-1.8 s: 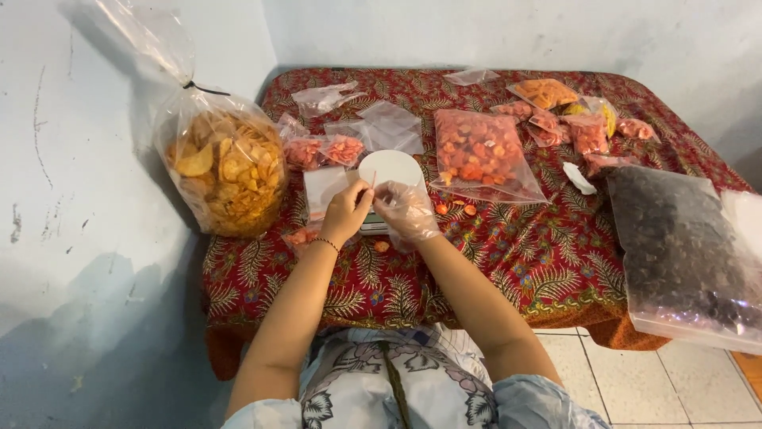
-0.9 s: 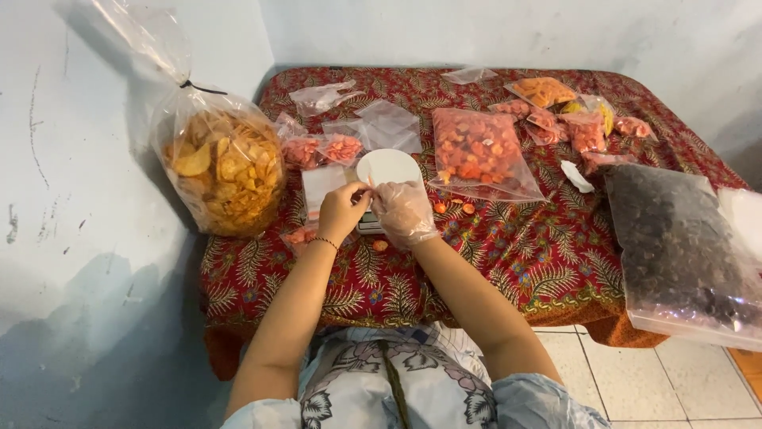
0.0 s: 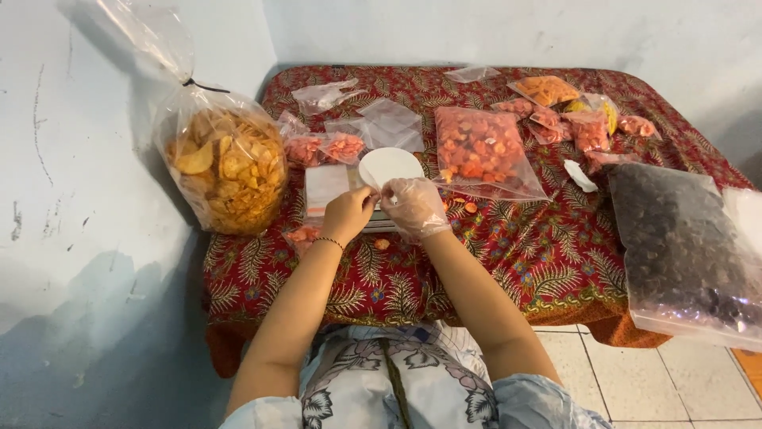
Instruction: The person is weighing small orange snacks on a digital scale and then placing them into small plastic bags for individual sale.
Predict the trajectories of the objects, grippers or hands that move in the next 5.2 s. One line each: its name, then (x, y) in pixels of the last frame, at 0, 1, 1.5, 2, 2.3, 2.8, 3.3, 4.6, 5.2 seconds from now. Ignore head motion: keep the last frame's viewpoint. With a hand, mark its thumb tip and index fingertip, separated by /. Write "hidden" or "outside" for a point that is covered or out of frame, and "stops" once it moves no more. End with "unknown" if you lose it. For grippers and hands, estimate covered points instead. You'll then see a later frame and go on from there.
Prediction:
small clear zip bag: (379, 185) (386, 192) (389, 190) (394, 191) (397, 192) (399, 193) (398, 192) (387, 181) (384, 181)
right hand: (384, 198)/(389, 200) (388, 201)/(380, 201) (387, 197)/(382, 196) (392, 204)/(384, 210) (393, 202)/(383, 208) (392, 207)/(389, 217) (389, 201)/(392, 213) (382, 198)/(385, 193) (374, 199)/(384, 201)

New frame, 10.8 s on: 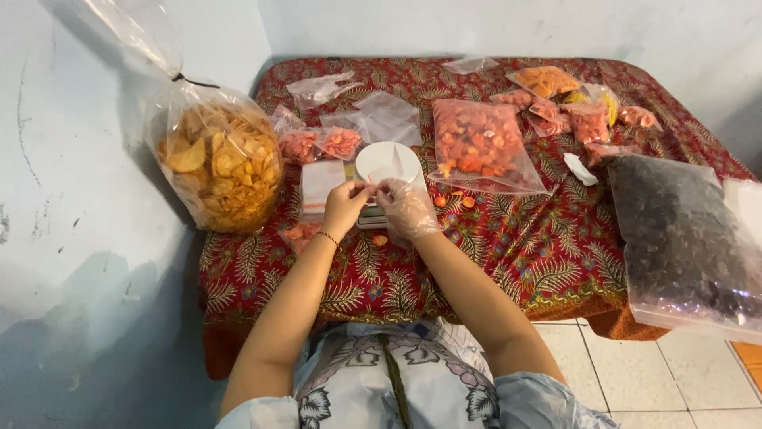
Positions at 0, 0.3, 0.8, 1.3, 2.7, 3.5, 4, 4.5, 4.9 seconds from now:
small clear zip bag: (383, 173) (388, 183) (396, 187) (397, 180) (383, 182) stops
left hand: (374, 186)/(371, 186) (374, 196)/(374, 196) (380, 200)/(384, 199) (377, 202)/(381, 198) (375, 194)/(375, 196) (369, 197)/(370, 202) stops
right hand: (377, 194)/(377, 192) (379, 201)/(377, 199) (384, 209)/(379, 213) (386, 200)/(379, 207) (381, 191)/(379, 184) (383, 198)/(390, 202) (385, 200)/(395, 207) (376, 190)/(378, 190) (387, 196)/(385, 191)

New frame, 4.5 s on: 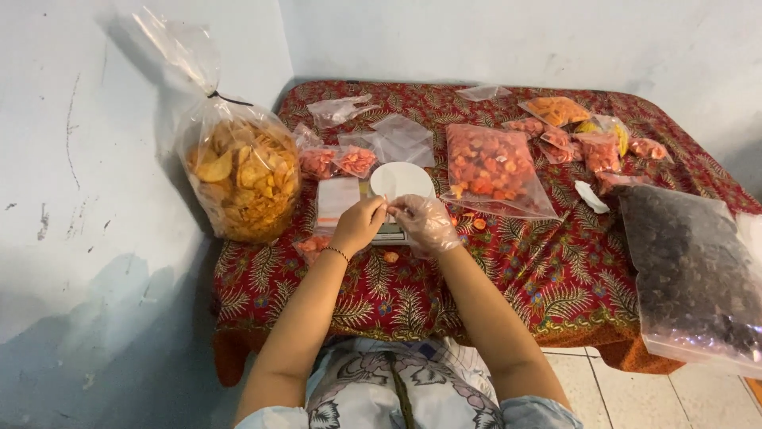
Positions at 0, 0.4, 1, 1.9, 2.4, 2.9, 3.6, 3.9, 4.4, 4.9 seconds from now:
left hand: (383, 206)/(381, 218) (380, 211)/(380, 220) (388, 217)/(386, 223) (381, 204)/(373, 203) (381, 209)/(378, 201) (379, 207)/(378, 200) (390, 223)/(398, 197) (387, 223)/(396, 195) (388, 230)/(400, 200) (391, 228)/(400, 197)
right hand: (391, 208)/(393, 208) (401, 214)/(399, 209) (395, 213)/(394, 215) (401, 206)/(397, 201) (391, 206)/(398, 211) (398, 217)/(384, 208) (391, 224)/(391, 190) (389, 216)/(379, 204) (393, 224)/(387, 198) (384, 229)/(390, 201)

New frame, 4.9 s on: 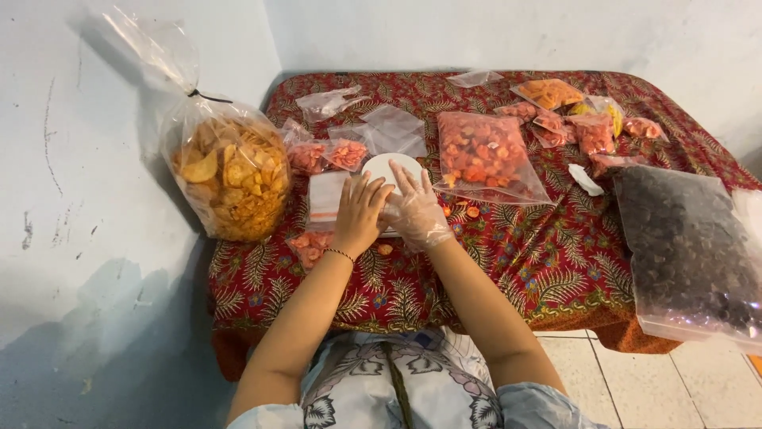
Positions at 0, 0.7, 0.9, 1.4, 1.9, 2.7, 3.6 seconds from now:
small clear zip bag: (388, 200) (378, 193) (378, 193) (374, 194) (380, 200) (389, 205) (376, 206)
left hand: (384, 220)/(391, 188) (358, 191)/(341, 161) (347, 178)/(356, 174) (349, 184)/(350, 176) (380, 220)/(376, 168) (386, 216)/(388, 187) (383, 210)/(371, 185)
right hand: (377, 221)/(381, 193) (396, 197)/(389, 182) (393, 206)/(400, 180) (403, 191)/(401, 166) (397, 205)/(384, 179) (397, 200)/(392, 196) (448, 209)/(468, 167)

